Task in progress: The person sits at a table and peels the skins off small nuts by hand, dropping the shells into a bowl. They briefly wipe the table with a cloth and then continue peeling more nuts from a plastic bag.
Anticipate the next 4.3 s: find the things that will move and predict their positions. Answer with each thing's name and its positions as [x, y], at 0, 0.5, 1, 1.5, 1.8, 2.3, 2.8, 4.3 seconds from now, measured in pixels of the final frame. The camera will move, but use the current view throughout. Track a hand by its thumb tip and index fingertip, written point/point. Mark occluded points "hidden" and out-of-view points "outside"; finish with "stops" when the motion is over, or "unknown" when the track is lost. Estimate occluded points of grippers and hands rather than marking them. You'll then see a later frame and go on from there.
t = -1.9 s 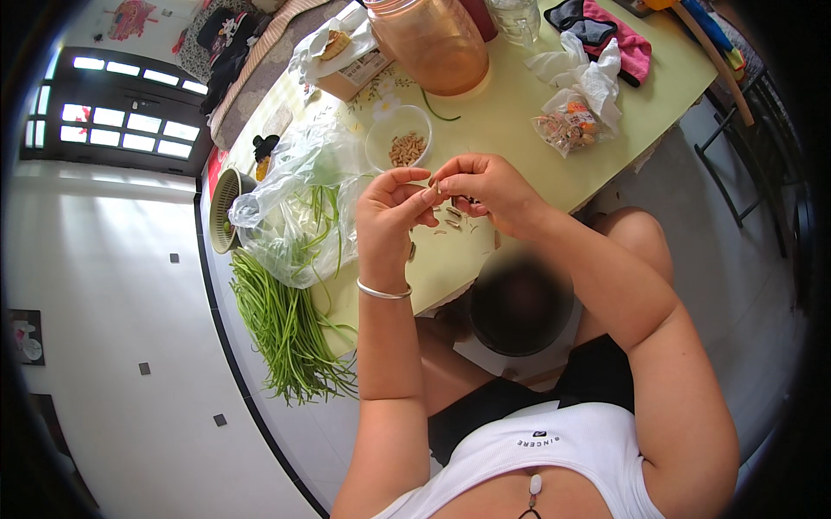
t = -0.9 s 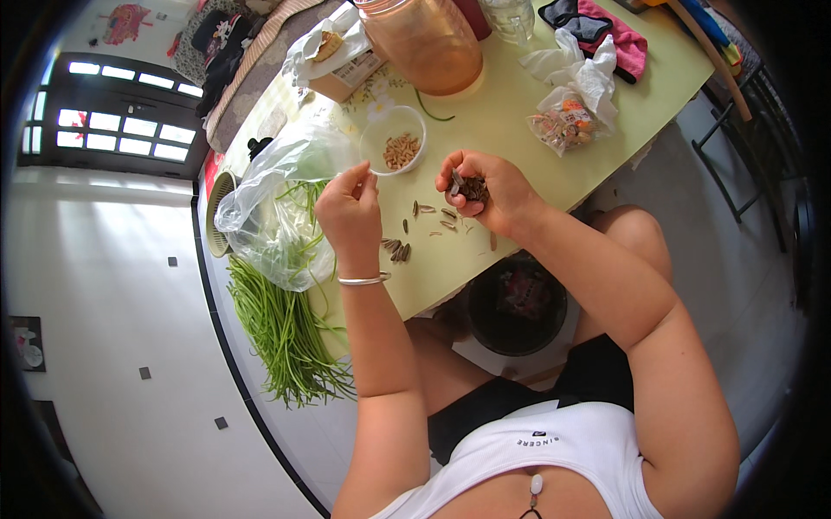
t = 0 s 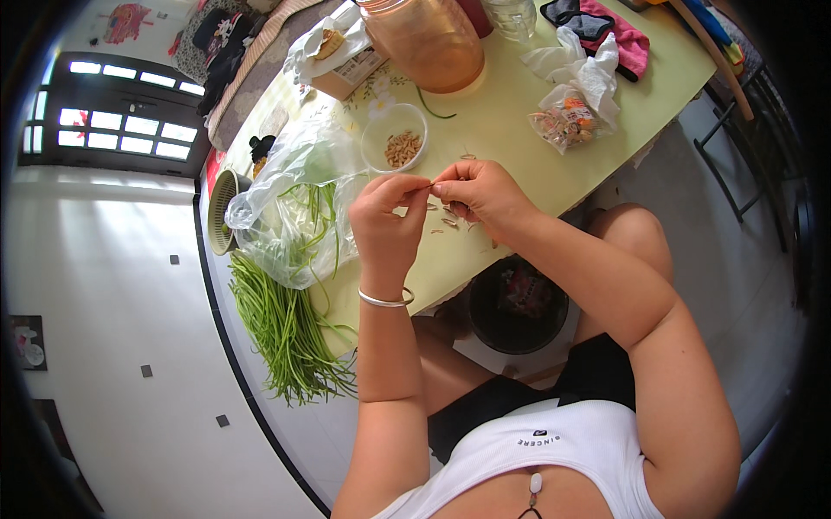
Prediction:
left hand: [423, 190]/[422, 180] [435, 192]/[432, 180] [435, 198]/[429, 187] [427, 193]/[424, 182] [432, 196]/[433, 187] [425, 196]/[427, 188] [426, 195]/[427, 187] [374, 168]/[371, 158]

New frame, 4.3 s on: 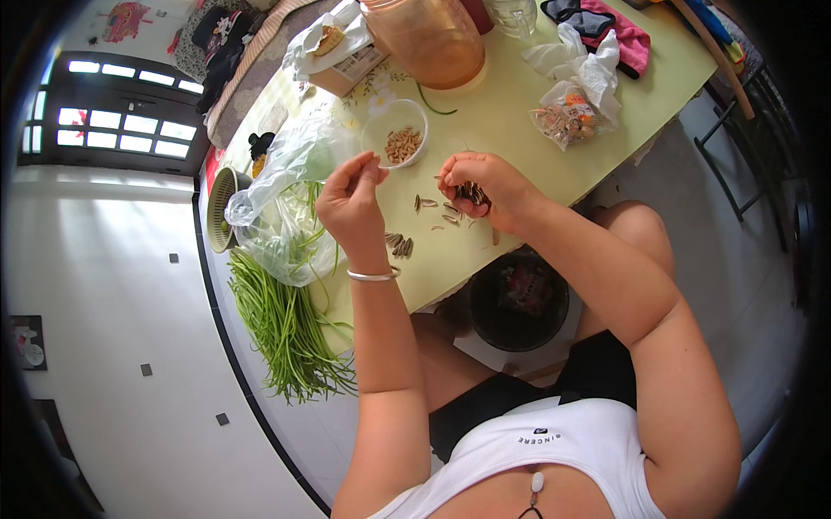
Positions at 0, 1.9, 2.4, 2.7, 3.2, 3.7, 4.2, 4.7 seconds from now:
handful of sunflower seed shells: [470, 193] [467, 177] hidden hidden hidden hidden [462, 188] [467, 193]
striped sunflower seed: hidden [440, 189] [434, 180] [427, 176] [428, 185] [439, 181] hidden hidden
left hand: [376, 164]/[372, 153] [440, 190]/[437, 181] [440, 189]/[428, 171] [424, 184]/[420, 166] [429, 191]/[423, 175] [431, 186]/[435, 176] [368, 168]/[362, 159] [377, 239]/[381, 233]

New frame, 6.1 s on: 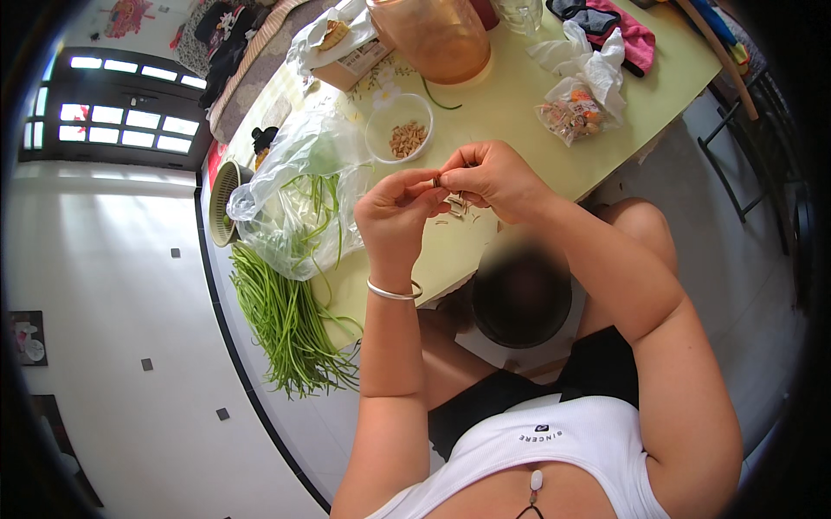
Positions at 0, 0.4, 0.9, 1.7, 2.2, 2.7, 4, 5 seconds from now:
striped sunflower seed: hidden hidden hidden hidden [419, 181] [444, 178] [436, 173] [440, 183]
left hand: [442, 189]/[434, 176] [431, 179]/[427, 170] [373, 155]/[369, 145] [393, 223]/[390, 220] [419, 189]/[417, 179] [445, 186]/[444, 173] [436, 181]/[428, 162] [434, 191]/[435, 171]

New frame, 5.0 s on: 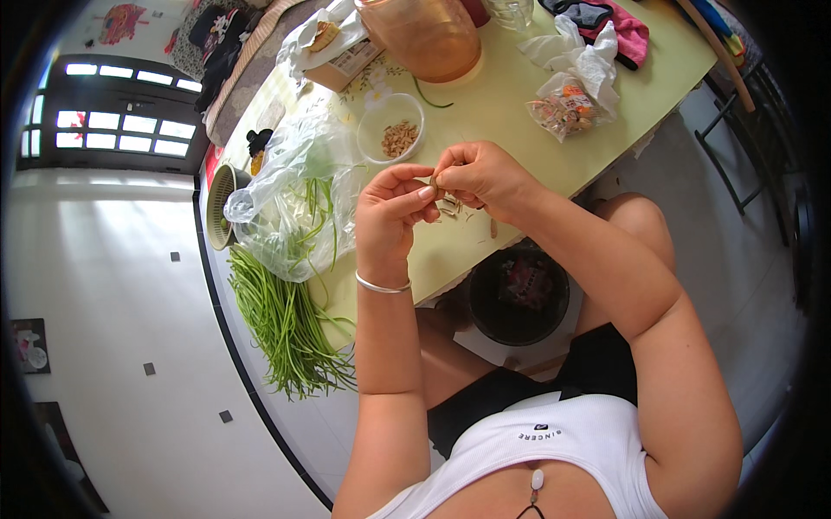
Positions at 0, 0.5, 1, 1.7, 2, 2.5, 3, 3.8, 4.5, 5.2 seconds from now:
handful of sunflower seed shells: hidden [468, 175] [468, 172] [457, 189] [450, 207] [458, 186] [466, 166] hidden hidden [462, 186]
striped sunflower seed: hidden hidden hidden hidden [412, 181] [438, 174] [438, 178] [435, 177] hidden hidden
left hand: [426, 190]/[427, 170] [398, 169]/[393, 155] [386, 229]/[381, 220] [394, 230]/[395, 220] [407, 188]/[406, 174] [437, 180]/[434, 169] [440, 184]/[436, 171] [428, 181]/[425, 168] [398, 166]/[397, 161] [395, 239]/[388, 231]
right hand: [441, 178]/[441, 182] [451, 158]/[449, 160] [456, 152]/[446, 157] [434, 168]/[436, 175] [428, 189]/[426, 193] [440, 174]/[441, 180] [445, 178]/[445, 182] [444, 173]/[447, 174] [436, 169]/[438, 172] [445, 172]/[440, 169]

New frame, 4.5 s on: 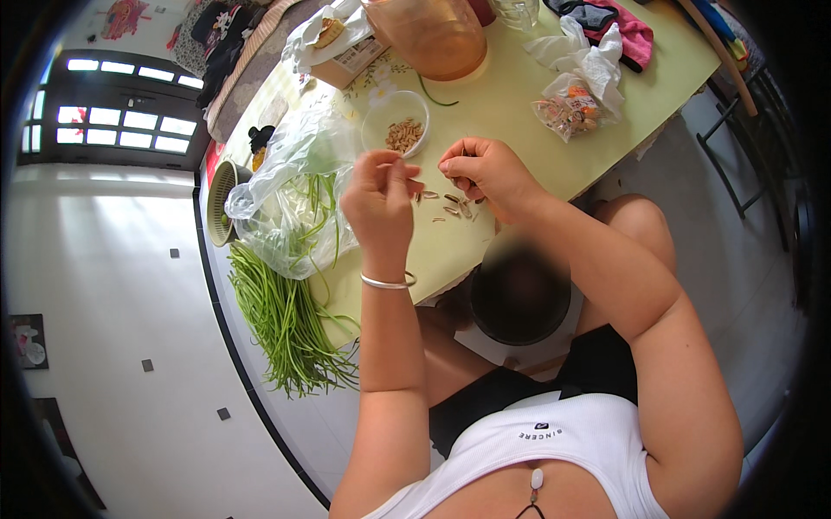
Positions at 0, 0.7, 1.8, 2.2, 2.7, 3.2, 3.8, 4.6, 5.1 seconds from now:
handful of sunflower seed shells: hidden [468, 184] [471, 165] [467, 169] [471, 156] [469, 166] [468, 178] [466, 181] hidden
striped sunflower seed: hidden hidden hidden hidden hidden hidden hidden [404, 237] [421, 194]
left hand: [404, 162]/[403, 157] [399, 235]/[392, 227] [443, 182]/[445, 173] [442, 187]/[441, 172] [440, 179]/[427, 165] [438, 181]/[433, 165] [371, 157]/[366, 146] [400, 244]/[400, 238] [414, 186]/[413, 180]
right hand: [442, 165]/[444, 168] [451, 169]/[446, 165] [449, 175]/[449, 178] [446, 176]/[448, 179] [442, 167]/[443, 168] [446, 169]/[449, 174] [453, 159]/[446, 161] [444, 160]/[442, 172] [433, 189]/[434, 193]

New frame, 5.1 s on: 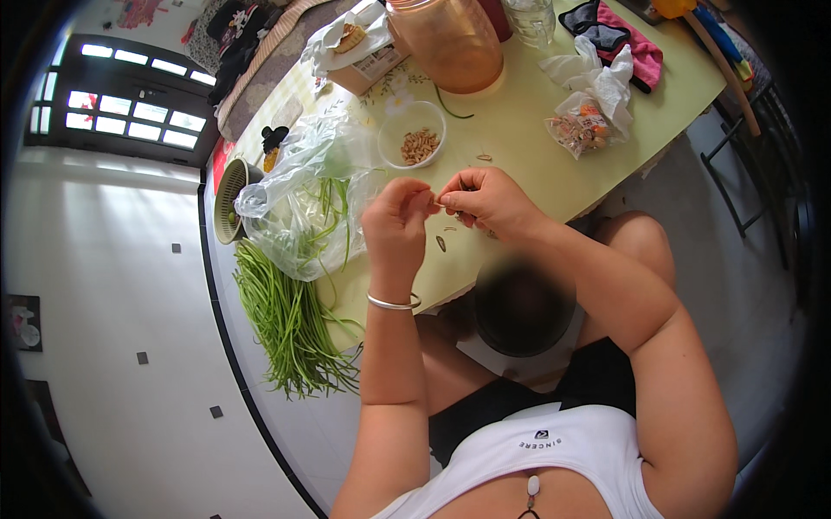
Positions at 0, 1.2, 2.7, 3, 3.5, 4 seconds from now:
handful of sunflower seed shells: hidden [486, 181] hidden [465, 218] [480, 212] [492, 211]
striped sunflower seed: [435, 202] [460, 184] hidden hidden hidden hidden
left hand: [428, 195]/[427, 189] [455, 190]/[457, 180] [385, 163]/[382, 150] [415, 202]/[417, 188] [458, 198]/[442, 170] [507, 214]/[478, 166]
right hand: [447, 198]/[447, 203] [458, 186]/[459, 190] [467, 175]/[462, 174] [459, 197]/[440, 189] [492, 149]/[479, 132] [487, 153]/[474, 142]

